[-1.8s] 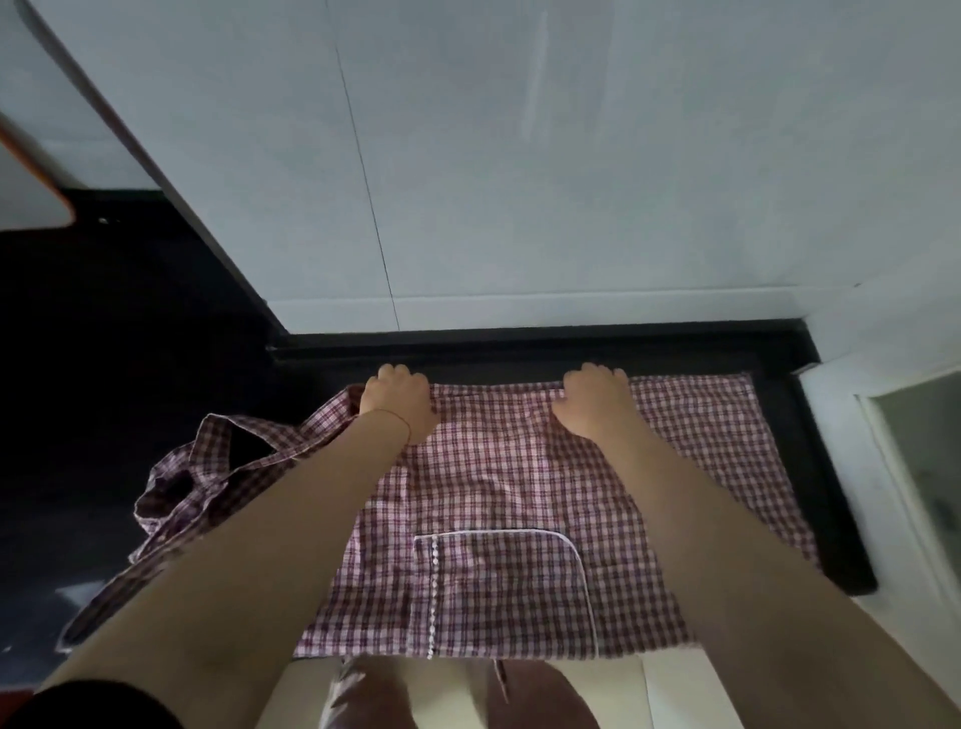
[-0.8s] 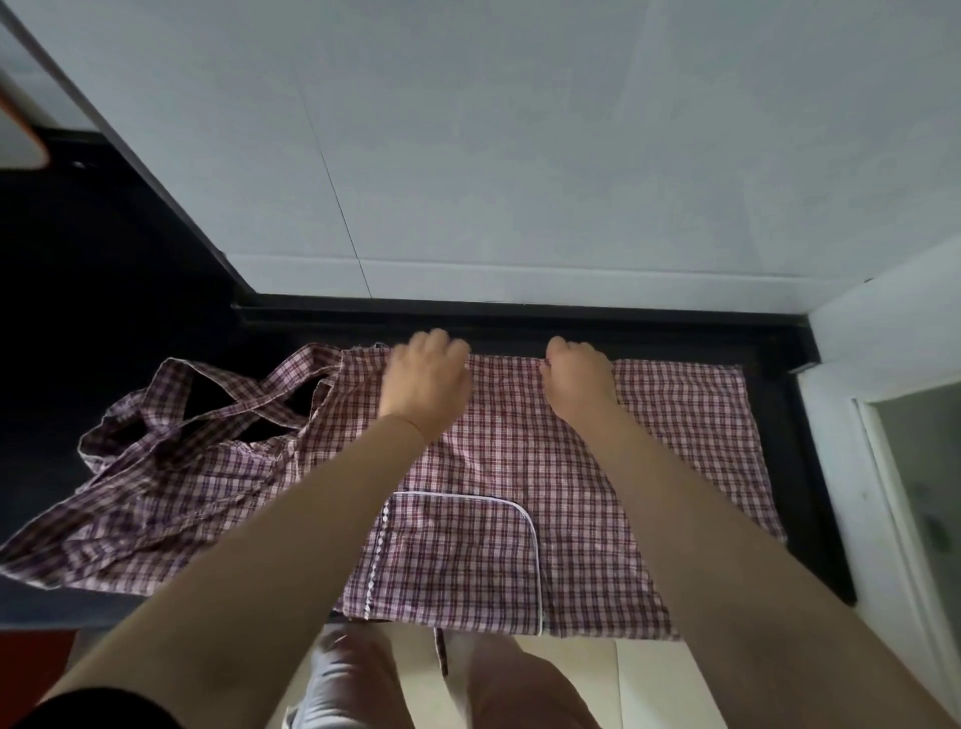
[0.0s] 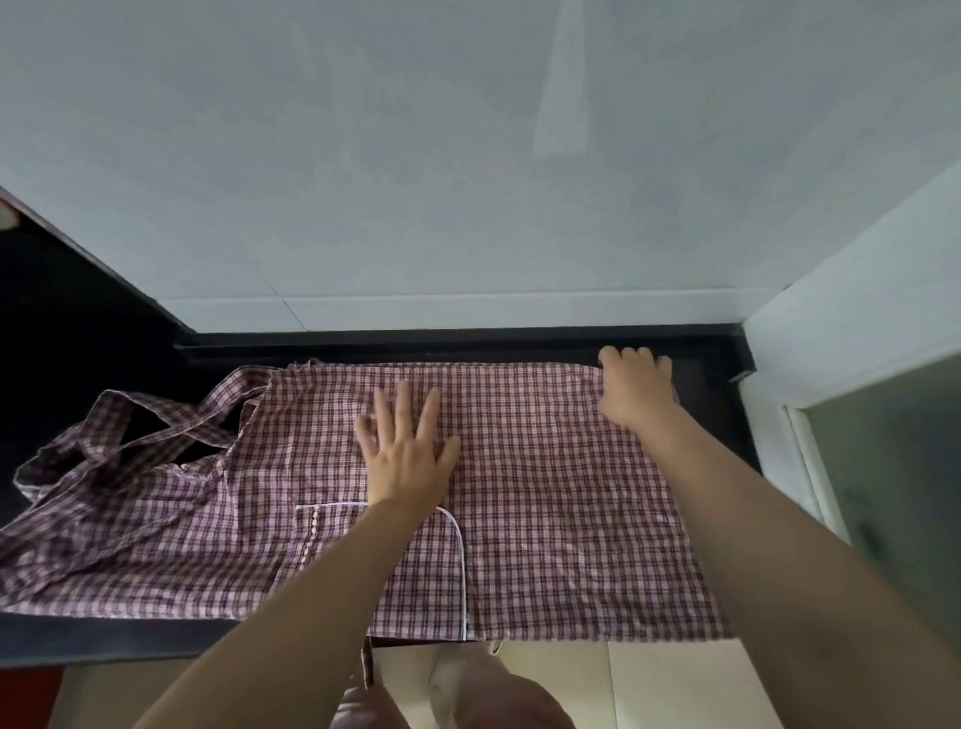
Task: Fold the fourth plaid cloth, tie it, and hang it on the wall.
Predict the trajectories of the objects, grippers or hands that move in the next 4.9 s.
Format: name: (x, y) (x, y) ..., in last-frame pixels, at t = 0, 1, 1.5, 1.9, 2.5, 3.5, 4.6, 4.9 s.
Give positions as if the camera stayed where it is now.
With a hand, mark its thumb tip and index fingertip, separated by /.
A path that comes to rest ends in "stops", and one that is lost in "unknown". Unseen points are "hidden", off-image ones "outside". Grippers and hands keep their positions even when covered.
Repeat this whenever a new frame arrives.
pink plaid apron: (390, 496) (397, 482) (409, 482) (409, 482) (409, 482) (368, 496) stops
left hand: (457, 431)/(432, 384) (433, 425)/(412, 392) (469, 431)/(451, 376) (406, 453)/(400, 410) (191, 529)/(187, 484) (98, 502)/(105, 536) (137, 529)/(152, 499) (137, 516)/(137, 486)
right hand: (601, 396)/(601, 363) (622, 422)/(658, 396) (541, 428)/(553, 387) (492, 417)/(511, 380) (318, 503)/(324, 464) (193, 519)/(191, 499) (210, 509)/(223, 491) (239, 485)/(265, 473)

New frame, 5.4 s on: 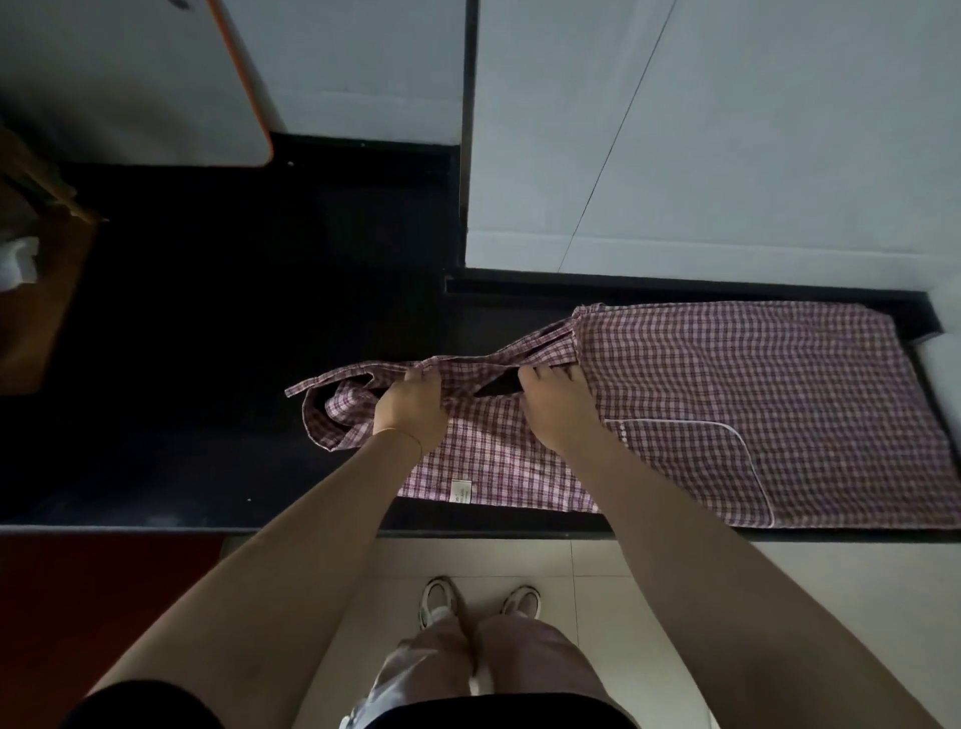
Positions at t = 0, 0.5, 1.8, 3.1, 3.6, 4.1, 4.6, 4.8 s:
pink plaid apron: (638, 413) (637, 418) (625, 424) (602, 421) (613, 442) (622, 446) (634, 440) (631, 439)
left hand: (428, 407)/(432, 392) (474, 416)/(468, 420) (481, 408)/(497, 397) (553, 454)/(510, 380) (600, 361)/(621, 317) (606, 332)/(604, 315) (643, 340)/(635, 331) (629, 330)/(626, 321)
right hand: (527, 392)/(522, 370) (576, 365)/(564, 343) (601, 355)/(598, 361) (635, 387)/(666, 366) (686, 365)/(690, 338) (710, 356)/(714, 342) (724, 330)/(729, 334) (718, 338)/(717, 336)

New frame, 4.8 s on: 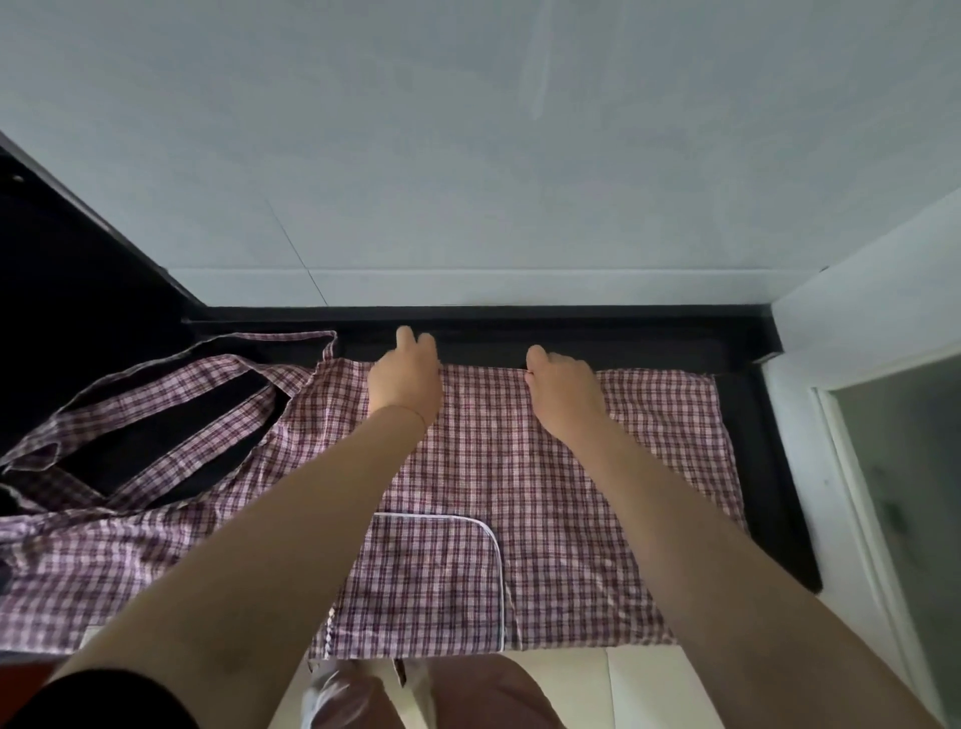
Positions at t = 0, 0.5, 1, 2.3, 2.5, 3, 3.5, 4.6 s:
pink plaid apron: (413, 504) (419, 498) (424, 474) (418, 492) (420, 495) (421, 506) (414, 504) (399, 480)
left hand: (422, 369)/(419, 357) (519, 458)/(499, 378) (474, 424)/(455, 373) (426, 369)/(425, 352) (449, 372)/(463, 362) (494, 383)/(504, 374) (363, 408)/(355, 416) (397, 507)/(395, 468)
right hand: (529, 372)/(532, 367) (592, 386)/(599, 377) (511, 417)/(516, 375) (594, 364)/(585, 357) (595, 364)/(593, 370) (595, 368)/(597, 375) (641, 390)/(642, 382) (674, 464)/(678, 444)

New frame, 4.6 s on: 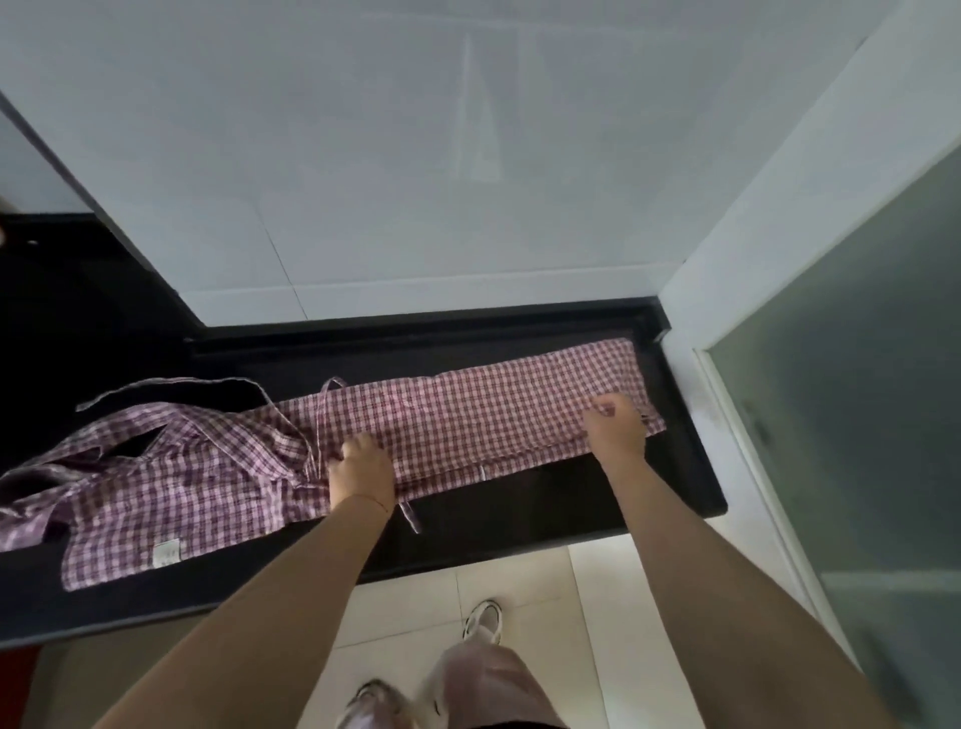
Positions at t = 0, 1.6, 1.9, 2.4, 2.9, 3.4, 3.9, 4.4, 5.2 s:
pink plaid apron: (375, 439) (366, 399) (376, 398) (394, 406) (394, 406) (373, 410) (352, 409) (333, 408) (343, 416)
left hand: (375, 475)/(371, 446) (359, 442)/(363, 459) (460, 414)/(428, 377) (481, 431)/(438, 381) (398, 415)/(406, 393) (309, 439)/(313, 405) (321, 463)/(320, 414) (322, 462)/(319, 414) (306, 466)/(339, 438)
right hand: (592, 412)/(595, 398) (576, 409)/(577, 407) (582, 398)/(588, 402) (519, 384)/(522, 366) (523, 396)/(536, 366) (315, 403)/(344, 409) (306, 394)/(307, 402) (338, 259)/(339, 252) (347, 449)/(352, 454)

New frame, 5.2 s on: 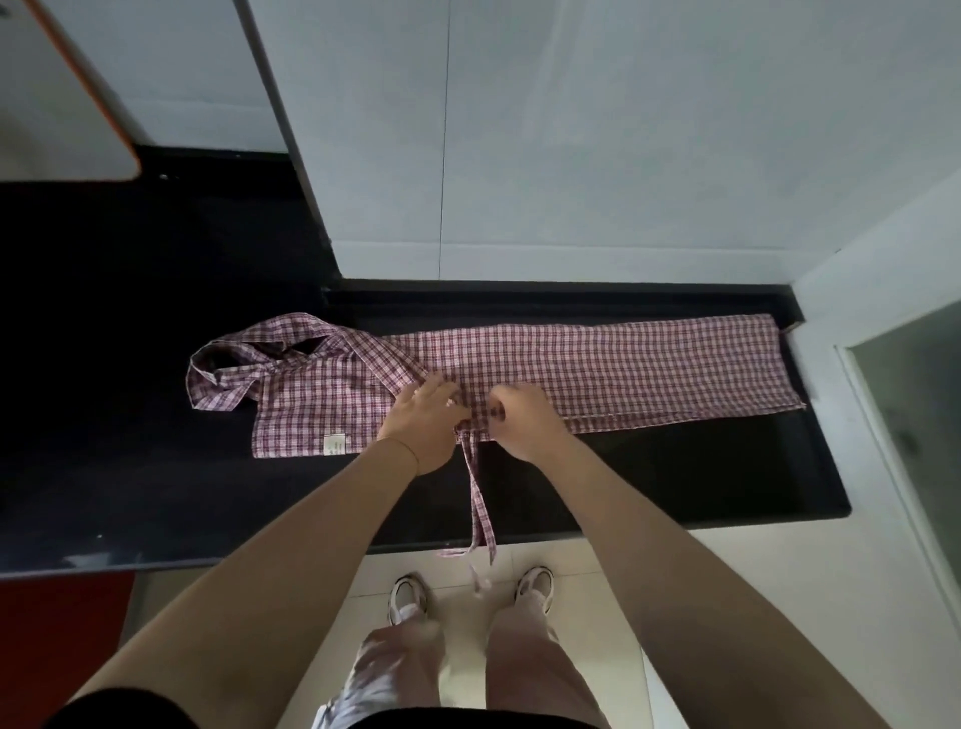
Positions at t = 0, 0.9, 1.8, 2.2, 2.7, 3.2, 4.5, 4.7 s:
pink plaid apron: (495, 382) (564, 387) (501, 379) (499, 396) (473, 393) (484, 395) (476, 387) (487, 390)
left hand: (445, 427)/(472, 403) (413, 397)/(410, 378) (287, 352)/(231, 326) (308, 423)/(280, 424) (239, 306)/(243, 288) (232, 345)/(258, 371) (287, 351)/(295, 317) (329, 394)/(352, 370)
right hand: (488, 414)/(491, 420) (511, 397)/(515, 400) (371, 345)/(371, 324) (367, 398)/(384, 385) (309, 383)/(325, 369) (287, 384)/(308, 380) (357, 408)/(348, 417) (361, 403)/(360, 404)

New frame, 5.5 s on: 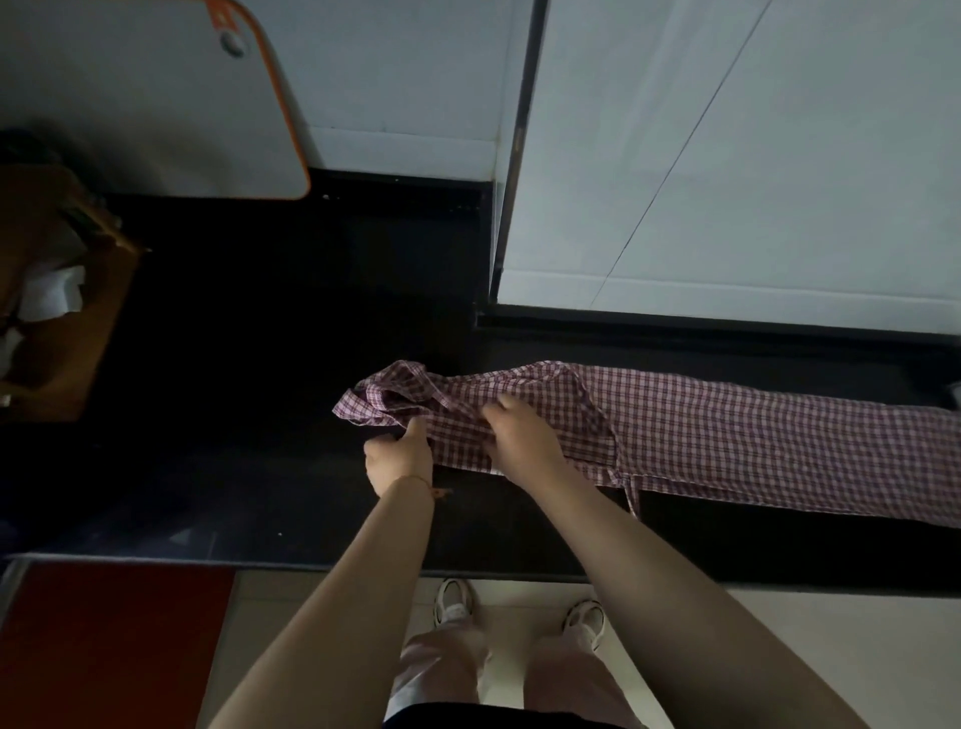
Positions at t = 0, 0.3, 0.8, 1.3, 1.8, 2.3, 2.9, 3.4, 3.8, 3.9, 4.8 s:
pink plaid apron: (646, 431) (646, 429) (673, 430) (787, 446) (798, 450) (780, 448) (794, 450) (783, 447) stops
left hand: (415, 420)/(414, 448) (455, 401)/(444, 420) (473, 384)/(473, 382) (650, 407)/(669, 409) (630, 436)/(614, 399) (590, 444)/(566, 406) (651, 453)/(639, 404) (690, 440)/(650, 392) (683, 446)/(647, 394) (683, 445)/(646, 394) (685, 447)/(656, 397)
right hand: (489, 435)/(485, 418) (486, 424)/(481, 412) (447, 375)/(471, 348) (691, 396)/(688, 386) (675, 434)/(714, 383) (811, 439)/(831, 440) (856, 436)/(861, 428) (832, 419)/(837, 412) (869, 437)/(848, 424) (879, 434)/(853, 438) (725, 438)/(727, 402)

